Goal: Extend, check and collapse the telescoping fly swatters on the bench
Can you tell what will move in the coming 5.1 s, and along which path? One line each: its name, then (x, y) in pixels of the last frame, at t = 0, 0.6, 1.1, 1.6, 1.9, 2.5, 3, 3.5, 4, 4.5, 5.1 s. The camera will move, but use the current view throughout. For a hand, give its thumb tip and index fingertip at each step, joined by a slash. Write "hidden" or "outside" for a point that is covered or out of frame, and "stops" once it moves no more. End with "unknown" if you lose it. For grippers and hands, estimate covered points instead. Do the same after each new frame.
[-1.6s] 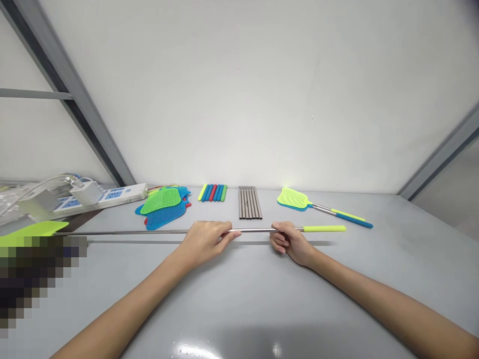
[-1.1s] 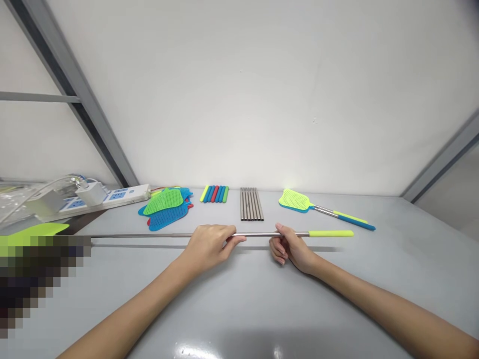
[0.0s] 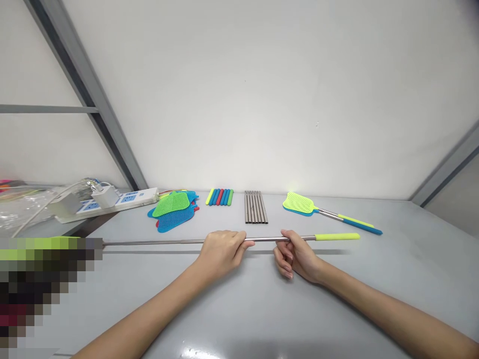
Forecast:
extended yellow-green telescoping fly swatter: (180, 241) (182, 240) (179, 239) (184, 237) (184, 235) (187, 236) (185, 235) (197, 232) (212, 240) (226, 225) (222, 228)
left hand: (250, 241)/(237, 249) (260, 244)/(252, 247) (259, 244)/(247, 251) (257, 241)/(244, 247) (252, 239)/(240, 246) (251, 239)/(238, 246) (251, 239)/(236, 245) (246, 233)/(235, 242) (258, 244)/(249, 249) (241, 229)/(232, 233) (244, 231)/(241, 233)
right hand: (281, 232)/(293, 256) (274, 233)/(281, 259) (272, 235)/(285, 255) (273, 234)/(291, 250) (277, 232)/(294, 245) (280, 233)/(299, 246) (283, 231)/(301, 244) (297, 224)/(309, 241) (282, 234)/(294, 253) (300, 218)/(305, 236) (286, 224)/(294, 243)

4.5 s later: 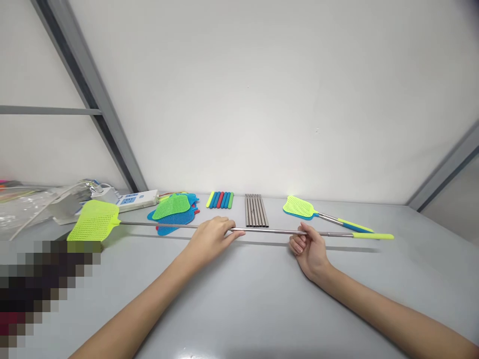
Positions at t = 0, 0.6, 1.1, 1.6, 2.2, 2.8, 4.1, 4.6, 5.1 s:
extended yellow-green telescoping fly swatter: (228, 228) (224, 231) (258, 223) (265, 226) (297, 244) (296, 251) (323, 258) stops
left hand: (243, 233)/(233, 236) (246, 235)/(242, 236) (225, 218)/(210, 221) (229, 220)/(212, 227) (247, 236)/(235, 246) (248, 241)/(239, 252) (255, 245)/(231, 253) (256, 248)/(233, 261) (259, 250)/(237, 264)
right hand: (302, 222)/(306, 240) (288, 227)/(295, 247) (303, 224)/(308, 242) (299, 224)/(303, 241) (283, 236)/(292, 257) (280, 239)/(287, 268) (277, 244)/(285, 267) (280, 242)/(287, 266) (278, 243)/(286, 272)

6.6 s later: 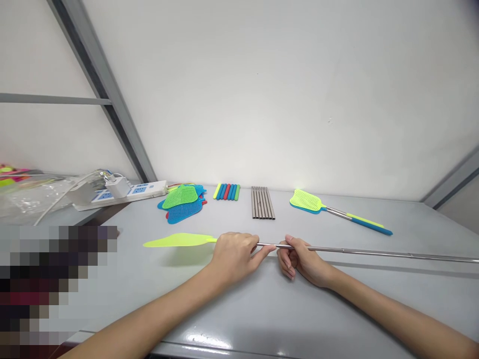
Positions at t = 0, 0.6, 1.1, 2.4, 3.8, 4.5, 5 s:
left hand: (271, 246)/(251, 254) (273, 248)/(253, 255) (274, 249)/(254, 257) (267, 246)/(270, 249) (213, 198)/(207, 206) (216, 197)/(204, 218) (220, 200)/(213, 221)
right hand: (285, 236)/(290, 267) (284, 236)/(288, 268) (283, 236)/(286, 270) (278, 234)/(281, 259) (281, 231)/(272, 245) (283, 233)/(275, 252) (284, 234)/(278, 256)

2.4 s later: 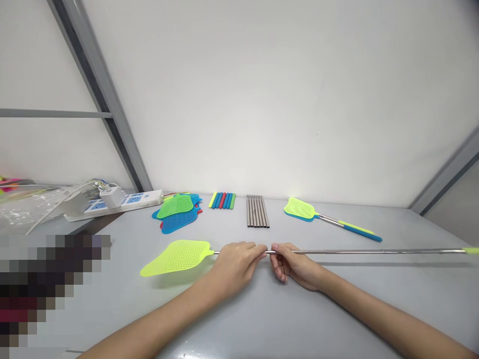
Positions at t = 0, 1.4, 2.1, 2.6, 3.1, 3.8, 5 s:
extended yellow-green telescoping fly swatter: (318, 252) (326, 251) (327, 254) (331, 256) (332, 257) (341, 258) (331, 253)
left hand: (262, 255)/(265, 258) (209, 207)/(203, 215) (211, 207)/(200, 228) (216, 210)/(208, 231) (221, 213)/(214, 234) (229, 218)/(221, 239) (212, 205)/(199, 225)
right hand: (272, 243)/(276, 267) (275, 239)/(266, 253) (277, 241)/(270, 261) (278, 243)/(272, 264) (277, 245)/(273, 268) (277, 246)/(273, 270) (284, 235)/(293, 267)

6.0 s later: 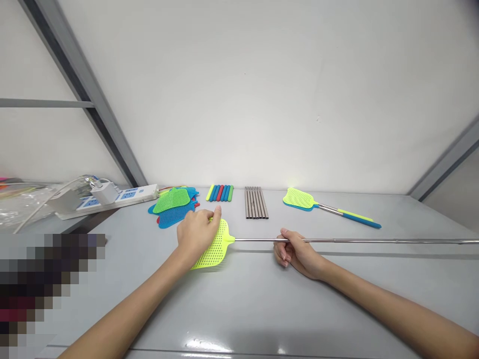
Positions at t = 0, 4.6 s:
extended yellow-green telescoping fly swatter: (341, 240) (321, 239)
right hand: (280, 229)/(288, 258) (276, 232)/(279, 252)

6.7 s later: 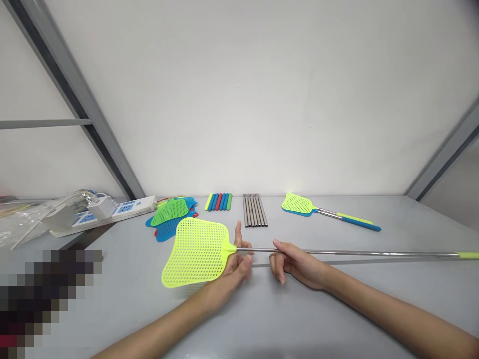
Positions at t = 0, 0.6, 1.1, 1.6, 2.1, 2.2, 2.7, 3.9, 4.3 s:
extended yellow-green telescoping fly swatter: (326, 252) (313, 248) (317, 248) (313, 247) (314, 247) (315, 247) (315, 247) (314, 242) (302, 233)
left hand: (247, 256)/(246, 234) (224, 238)/(236, 244) (216, 236)/(229, 242) (224, 243)/(236, 250) (229, 244)/(245, 251) (229, 245)/(246, 251) (230, 244)/(246, 259) (232, 238)/(240, 256) (232, 236)/(239, 257)
right hand: (276, 239)/(283, 281) (280, 237)/(284, 268) (277, 238)/(278, 267) (277, 238)/(279, 268) (277, 238)/(271, 265) (276, 239)/(266, 262) (276, 240)/(260, 246) (275, 239)/(263, 243) (275, 234)/(264, 241)

